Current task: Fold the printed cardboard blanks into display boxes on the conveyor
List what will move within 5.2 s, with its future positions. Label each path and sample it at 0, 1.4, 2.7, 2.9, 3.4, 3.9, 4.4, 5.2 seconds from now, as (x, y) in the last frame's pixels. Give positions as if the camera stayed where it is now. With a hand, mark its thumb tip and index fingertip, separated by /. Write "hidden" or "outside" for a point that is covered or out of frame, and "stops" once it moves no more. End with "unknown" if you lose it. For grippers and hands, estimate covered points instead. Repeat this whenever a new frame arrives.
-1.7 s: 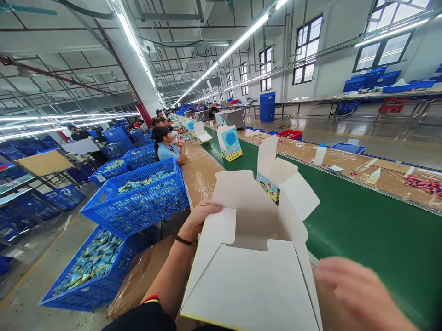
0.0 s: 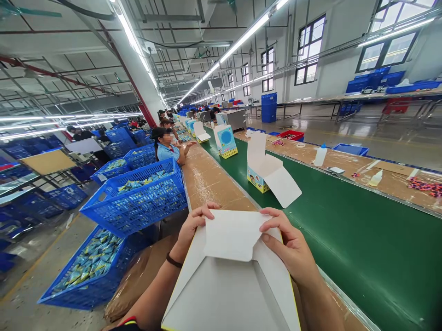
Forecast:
blue and yellow cardboard display box: (233, 271) (244, 226) (243, 217) (242, 217) (239, 217) (246, 213) (241, 224) (262, 244)
left hand: (207, 223)/(209, 222) (227, 251)/(213, 224) (234, 241)/(226, 237) (232, 237)/(224, 237) (230, 233)/(224, 233) unknown
right hand: (262, 232)/(259, 236) (249, 246)/(242, 221) (254, 240)/(253, 219) (256, 236)/(255, 219) (249, 230)/(249, 219) (248, 232)/(253, 220) (238, 229)/(258, 208) (281, 239)/(292, 221)

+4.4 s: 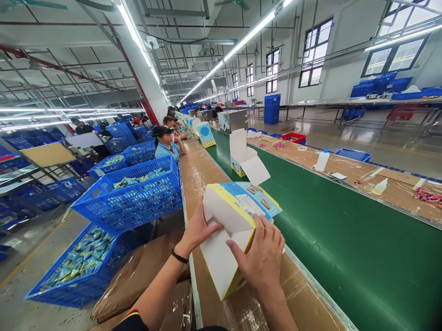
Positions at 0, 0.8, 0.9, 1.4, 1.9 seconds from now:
blue and yellow cardboard display box: (235, 230) (255, 254) (252, 253) (250, 263) (233, 268)
left hand: (220, 226)/(203, 195) (241, 226)/(231, 213) (242, 228)/(231, 215) (240, 232)/(234, 218) (215, 235)/(225, 194)
right hand: (230, 237)/(253, 214) (276, 251)/(289, 231) (272, 256)/(288, 234) (271, 262)/(280, 235) (285, 252)/(291, 226)

